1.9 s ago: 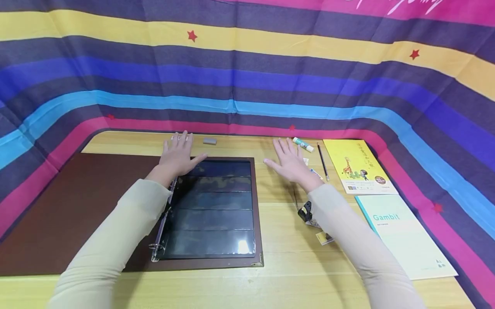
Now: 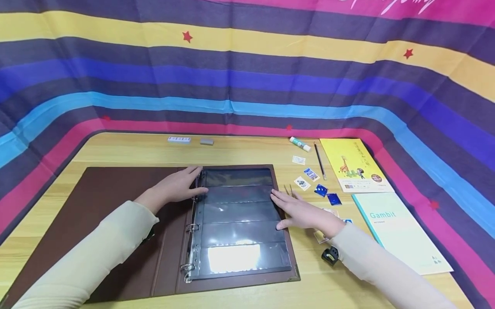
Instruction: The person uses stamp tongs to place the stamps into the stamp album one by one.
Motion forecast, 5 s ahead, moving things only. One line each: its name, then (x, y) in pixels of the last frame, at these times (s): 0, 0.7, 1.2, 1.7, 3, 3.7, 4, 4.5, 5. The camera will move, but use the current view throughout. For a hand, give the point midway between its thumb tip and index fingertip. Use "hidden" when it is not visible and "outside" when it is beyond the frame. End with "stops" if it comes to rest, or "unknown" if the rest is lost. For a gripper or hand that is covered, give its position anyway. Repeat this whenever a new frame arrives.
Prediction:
brown ring-binder stamp album: (176, 225) (186, 230) stops
metal stamp tongs: (288, 191) (288, 191) (288, 191) (291, 192) (307, 173) (311, 168) (297, 159) (251, 159) (239, 161)
white stamp with dark picture: (302, 184) (302, 184) (302, 184) (302, 184) (302, 184) (302, 177) (286, 168) (240, 166) (229, 168)
left hand: (201, 179) (210, 184) (211, 177) (217, 179) stops
right hand: (273, 213) (284, 219) (292, 195) (296, 198) (309, 174) (315, 168) (301, 160) (256, 160) (244, 164)

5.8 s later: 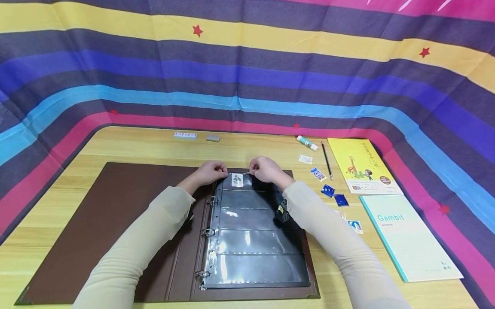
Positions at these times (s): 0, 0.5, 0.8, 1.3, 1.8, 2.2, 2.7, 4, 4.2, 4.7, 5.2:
metal stamp tongs: (248, 173) (249, 172) (260, 164) (311, 153) (318, 158) (318, 159) (314, 157) (264, 164) (265, 169) (269, 170) (268, 173)
pale white stamp: (306, 160) (306, 160) (306, 160) (306, 160) (306, 160) (306, 160) (302, 160) (252, 170) (253, 177) (255, 181) (254, 182)
right hand: (251, 173) (250, 172) (261, 164) (314, 155) (322, 160) (322, 161) (319, 157) (267, 164) (267, 169) stops

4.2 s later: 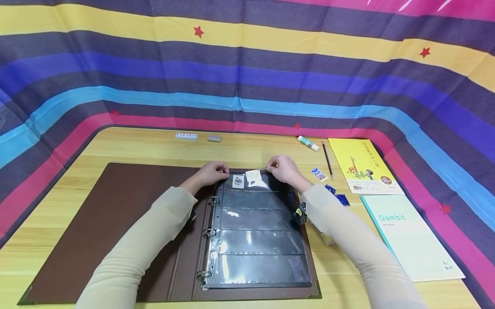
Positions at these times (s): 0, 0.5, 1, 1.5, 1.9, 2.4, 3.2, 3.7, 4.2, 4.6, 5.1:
metal stamp tongs: (266, 169) (270, 171) (268, 173) (271, 169) (298, 161) (329, 172) (323, 172) (322, 170) (314, 165) (292, 159) (281, 160)
blue and white patterned stamp: (319, 174) (319, 174) (319, 174) (319, 174) (319, 174) (319, 174) (312, 176) (311, 177) (303, 174) (282, 166) (271, 166)
right hand: (268, 169) (271, 170) (270, 173) (272, 169) (301, 162) (332, 174) (327, 173) (325, 171) (318, 166) (296, 158) (284, 160)

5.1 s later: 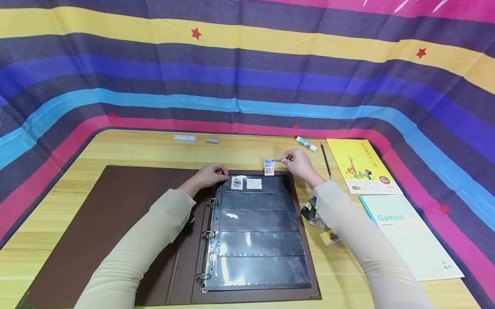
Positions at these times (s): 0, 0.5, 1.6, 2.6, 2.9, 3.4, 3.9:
metal stamp tongs: (279, 160) (279, 162) (280, 174) (311, 186) (326, 204) (329, 208) (326, 201)
blue and white patterned stamp: (269, 167) (269, 169) (271, 183) stops
cream stamp with greenish drawing: (317, 222) (317, 222) (317, 222) (317, 222) (317, 222) (316, 215) (313, 205)
left hand: (225, 177) (225, 177) (225, 177) (222, 193) stops
right hand: (283, 161) (283, 162) (283, 173) (314, 188) (329, 208) (332, 212) (331, 202)

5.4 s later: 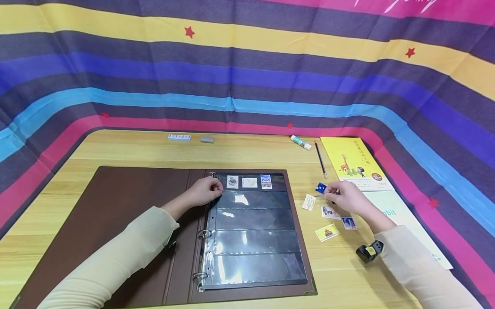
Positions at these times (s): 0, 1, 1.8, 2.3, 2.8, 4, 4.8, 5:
metal stamp tongs: (322, 196) (300, 174) (244, 172) (240, 183) (235, 187) (312, 181) (334, 189) (332, 189)
cream stamp with greenish drawing: (309, 203) (286, 182) (233, 182) (231, 194) (226, 199) stops
right hand: (327, 198) (304, 175) (247, 173) (242, 183) (236, 188) (316, 183) (341, 191) (339, 191)

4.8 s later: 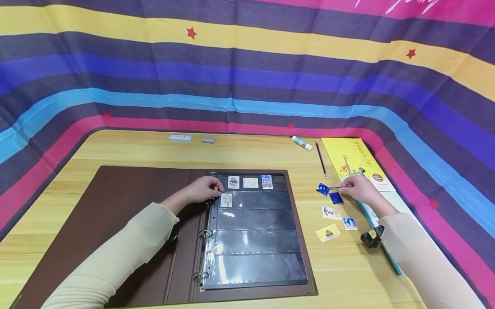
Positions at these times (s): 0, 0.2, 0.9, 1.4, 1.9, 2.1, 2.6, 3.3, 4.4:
metal stamp tongs: (336, 189) (334, 189) (332, 189) (332, 189) (300, 176) (278, 175) (252, 176) (254, 186) (256, 181)
dark blue stamp with white spots: (323, 190) (321, 191) (323, 196) (325, 196) (290, 183) (268, 183) (242, 183) (243, 197) (242, 200)
right hand: (342, 191) (340, 191) (338, 192) (338, 190) (304, 178) (282, 177) (255, 177) (256, 188) (260, 181)

